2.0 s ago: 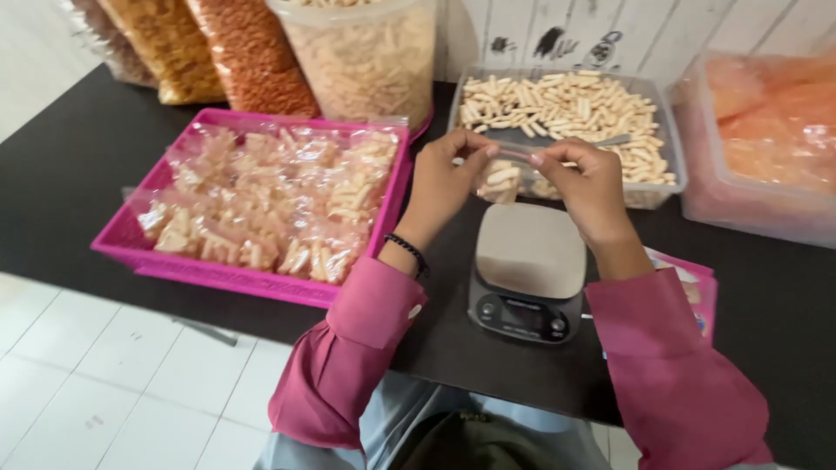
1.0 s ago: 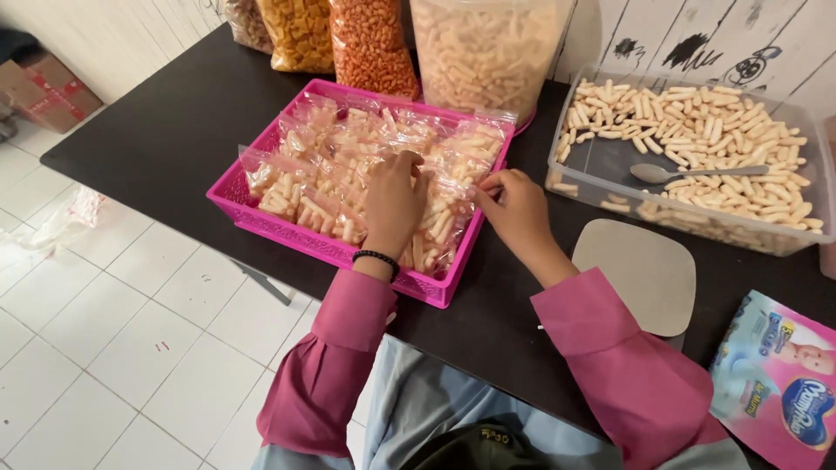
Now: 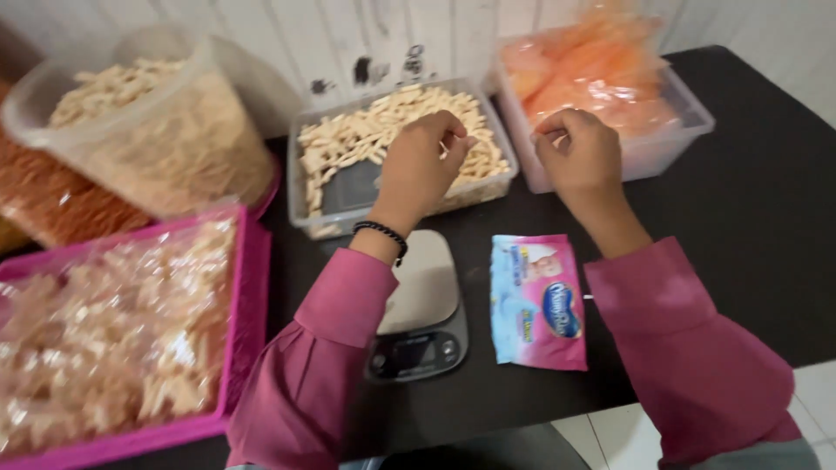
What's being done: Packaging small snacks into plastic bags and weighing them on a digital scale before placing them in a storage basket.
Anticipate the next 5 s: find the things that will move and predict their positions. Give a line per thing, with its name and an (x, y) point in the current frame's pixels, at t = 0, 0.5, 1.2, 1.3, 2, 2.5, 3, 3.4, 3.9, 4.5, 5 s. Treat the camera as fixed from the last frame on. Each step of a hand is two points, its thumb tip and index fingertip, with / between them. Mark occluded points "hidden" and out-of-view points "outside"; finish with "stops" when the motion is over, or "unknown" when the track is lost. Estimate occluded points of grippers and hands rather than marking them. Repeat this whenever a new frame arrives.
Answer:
small clear zip bag for snack sticks: hidden hidden hidden hidden (582, 121) (577, 122) (468, 115) (373, 141) (368, 142) (373, 158) (349, 149)
left hand: (468, 143)/(459, 136) (561, 116)/(554, 107) (561, 110)/(560, 108) (564, 106)/(562, 104) (576, 107)/(569, 102) (570, 96)/(561, 105) (454, 81)/(450, 94) (357, 122)/(357, 136) (347, 137)/(349, 136) (373, 165)/(375, 156) (372, 168)/(371, 168)
right hand: (541, 137)/(542, 130) (616, 103)/(620, 97) (592, 114)/(591, 109) (590, 113)/(589, 108) (585, 123)/(584, 125) (584, 129)/(586, 128) (586, 111)/(594, 105) (465, 123)/(469, 119) (382, 149)/(382, 146) (369, 150)/(372, 154) (366, 158)/(366, 154)

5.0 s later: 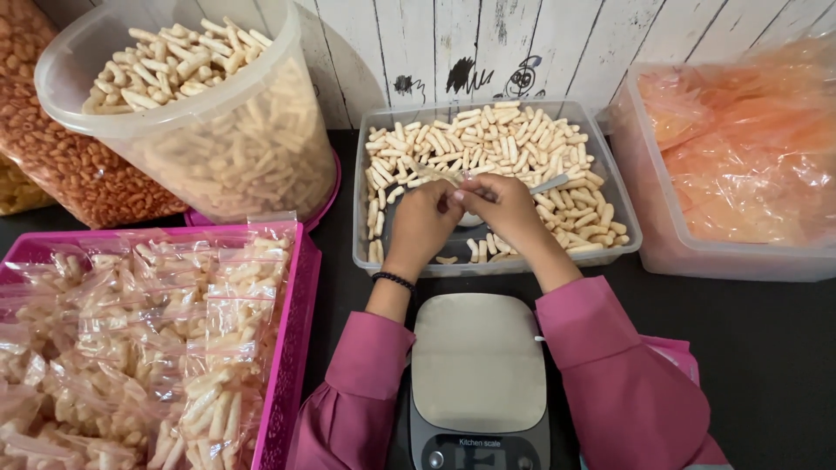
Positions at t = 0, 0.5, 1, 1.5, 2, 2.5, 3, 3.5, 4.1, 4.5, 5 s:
small clear zip bag for snack sticks: (438, 176) (462, 188) (459, 186) (478, 196) (462, 190) (453, 178) (452, 177) (446, 187) (439, 183) (442, 186) (451, 195)
metal spoon: (538, 188) (538, 188) (538, 188) (538, 188) (512, 198) (512, 176) (563, 135) (513, 194) (520, 204) (534, 169) (499, 162)
left hand: (460, 204)/(457, 203) (466, 207)/(459, 204) (458, 203)/(453, 170) (484, 227)/(475, 166) (475, 215)/(456, 168) (476, 206)/(448, 161) (473, 202)/(439, 159) (467, 199)/(435, 158) (461, 193)/(423, 152) (455, 208)/(433, 165) (465, 202)/(444, 165)
right hand: (458, 194)/(458, 188) (466, 186)/(465, 183) (479, 188)/(475, 180) (482, 187)/(472, 181) (545, 196)/(540, 182) (549, 176)/(548, 171) (584, 148)/(585, 144) (555, 177)/(551, 181) (555, 167)/(556, 174) (593, 135)/(591, 145) (536, 138)/(534, 142)

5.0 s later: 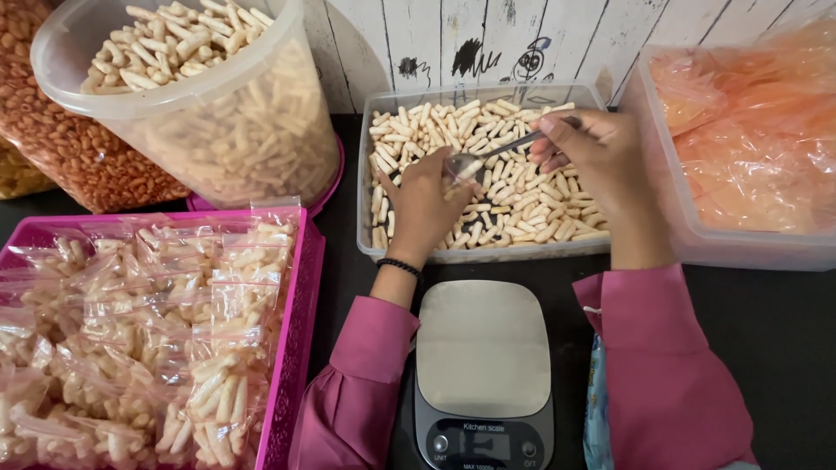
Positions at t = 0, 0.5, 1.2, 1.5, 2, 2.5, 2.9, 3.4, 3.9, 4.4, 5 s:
small clear zip bag for snack sticks: (456, 180) (440, 167) (440, 164) (442, 164) (442, 170) (457, 177) (454, 176) (445, 166) (439, 162) (453, 175) (439, 161)
metal spoon: (507, 146) (537, 146) (526, 152) (528, 192) (544, 163) (517, 144) (512, 133) (524, 167) (531, 179) (542, 136) (543, 130)
left hand: (470, 188)/(449, 150) (459, 165)/(424, 141) (460, 172)/(423, 131) (461, 173)/(427, 134) (462, 178)/(428, 144) (472, 194)/(447, 153) (472, 182)/(443, 147) (464, 179)/(432, 143) (457, 174)/(418, 142) (474, 187)/(449, 159) (461, 164)/(421, 131)
right hand: (545, 121)/(543, 126) (590, 126)/(580, 131) (581, 132)/(569, 140) (540, 158)/(544, 172) (599, 122)/(592, 138) (557, 110)/(546, 128) (562, 100)/(549, 113) (572, 137)/(564, 148) (577, 133)/(571, 150) (597, 93)/(584, 116) (602, 97)/(587, 113)

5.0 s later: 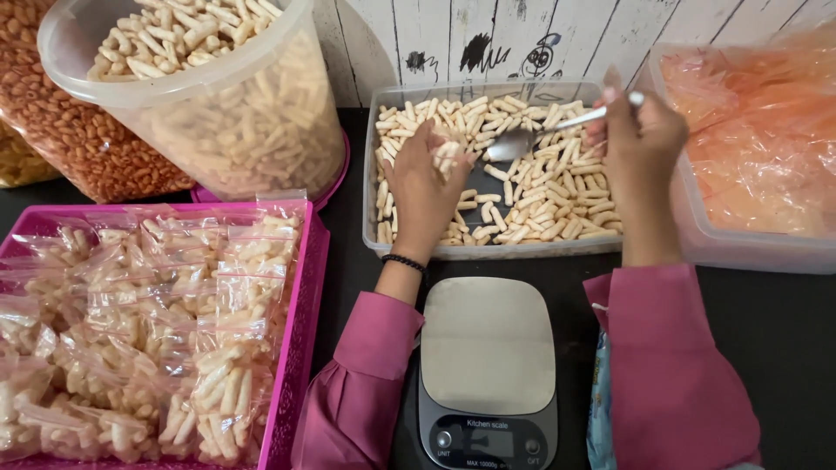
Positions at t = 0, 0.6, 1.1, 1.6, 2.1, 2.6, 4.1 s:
small clear zip bag for snack sticks: (448, 157) (442, 155) (457, 168) (460, 162) (465, 168) (449, 155) (483, 324)
metal spoon: (555, 127) (541, 180) (569, 132) (548, 118) (514, 144) (535, 158) (506, 197)
left hand: (470, 160)/(430, 126) (463, 158)/(421, 126) (478, 175)/(444, 134) (484, 176)/(445, 134) (485, 172)/(462, 128) (478, 162)/(444, 127) (460, 295)/(452, 276)
right hand: (616, 94)/(600, 110) (583, 139)/(579, 155) (638, 94)/(616, 115) (614, 82)/(593, 103) (542, 115)/(537, 132) (596, 120)/(580, 135) (496, 290)/(493, 268)

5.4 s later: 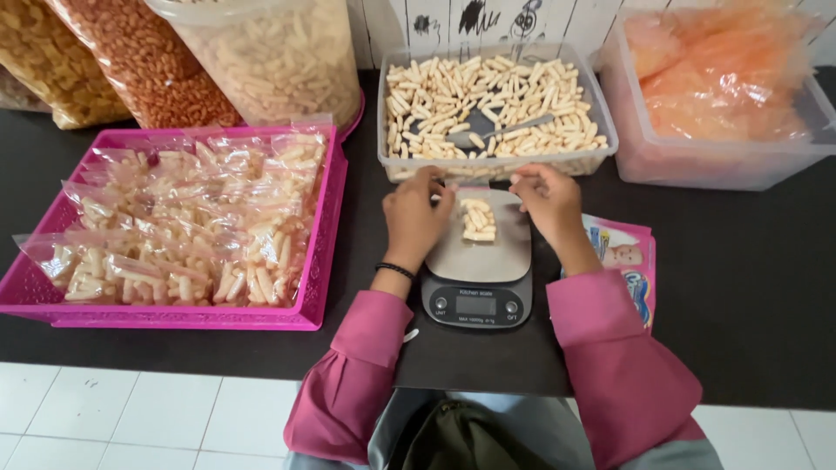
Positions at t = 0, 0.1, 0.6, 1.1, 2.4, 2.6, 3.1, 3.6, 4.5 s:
small clear zip bag for snack sticks: (477, 215) (478, 216) (503, 190) (394, 162) (287, 158) (284, 149) (288, 163) stops
left hand: (453, 190)/(441, 176) (462, 197)/(450, 176) (497, 166)/(494, 155) (368, 133)/(369, 125) (254, 132)/(237, 123) (237, 127)/(221, 116) (323, 97)/(318, 83) (537, 89)/(536, 73) (675, 107)/(669, 83)
right hand: (516, 181)/(517, 173) (517, 179)/(517, 171) (506, 160)/(508, 155) (406, 138)/(406, 133) (277, 137)/(283, 135) (281, 123)/(287, 118) (387, 77)/(388, 77) (616, 72)/(620, 70) (714, 111)/(713, 112)

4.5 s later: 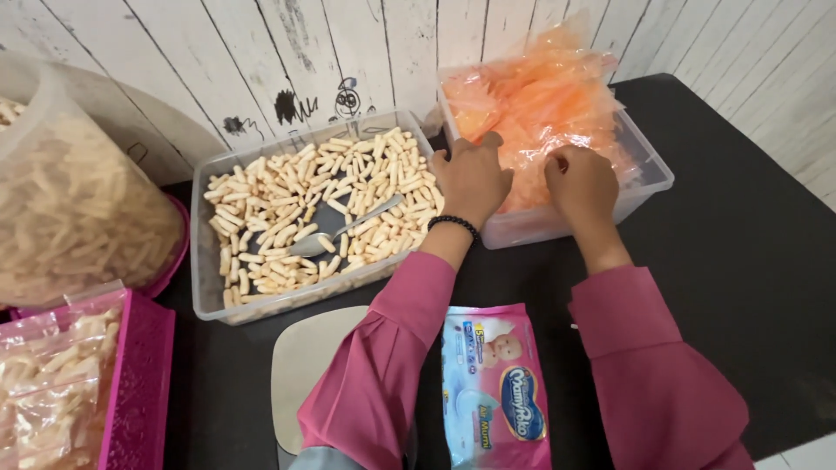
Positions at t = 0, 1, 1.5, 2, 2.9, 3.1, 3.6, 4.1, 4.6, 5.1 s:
small clear zip bag: hidden (293, 185) (294, 207) (303, 207) (306, 213) (287, 208) (251, 201) (245, 206) (247, 214) (276, 224)
metal spoon: (344, 228) (344, 228) (344, 228) (344, 228) (344, 228) (344, 228) (344, 218) (334, 229) (339, 200) (321, 189)
left hand: (508, 171)/(496, 146) (265, 191)/(246, 169) (297, 218)/(282, 199) (304, 227)/(298, 231) (323, 240)/(292, 191) (312, 227)/(269, 189) (288, 208)/(229, 174) (282, 206)/(214, 177) (272, 223)/(231, 189) (295, 246)/(271, 205)
right hand: (548, 161)/(549, 160) (355, 196)/(354, 190) (312, 194)/(324, 197) (292, 206)/(308, 210) (304, 210)/(301, 205) (335, 203)/(339, 193) (370, 215)/(365, 213) (336, 204)/(345, 213) (372, 155)/(377, 169) (338, 156)/(343, 169)

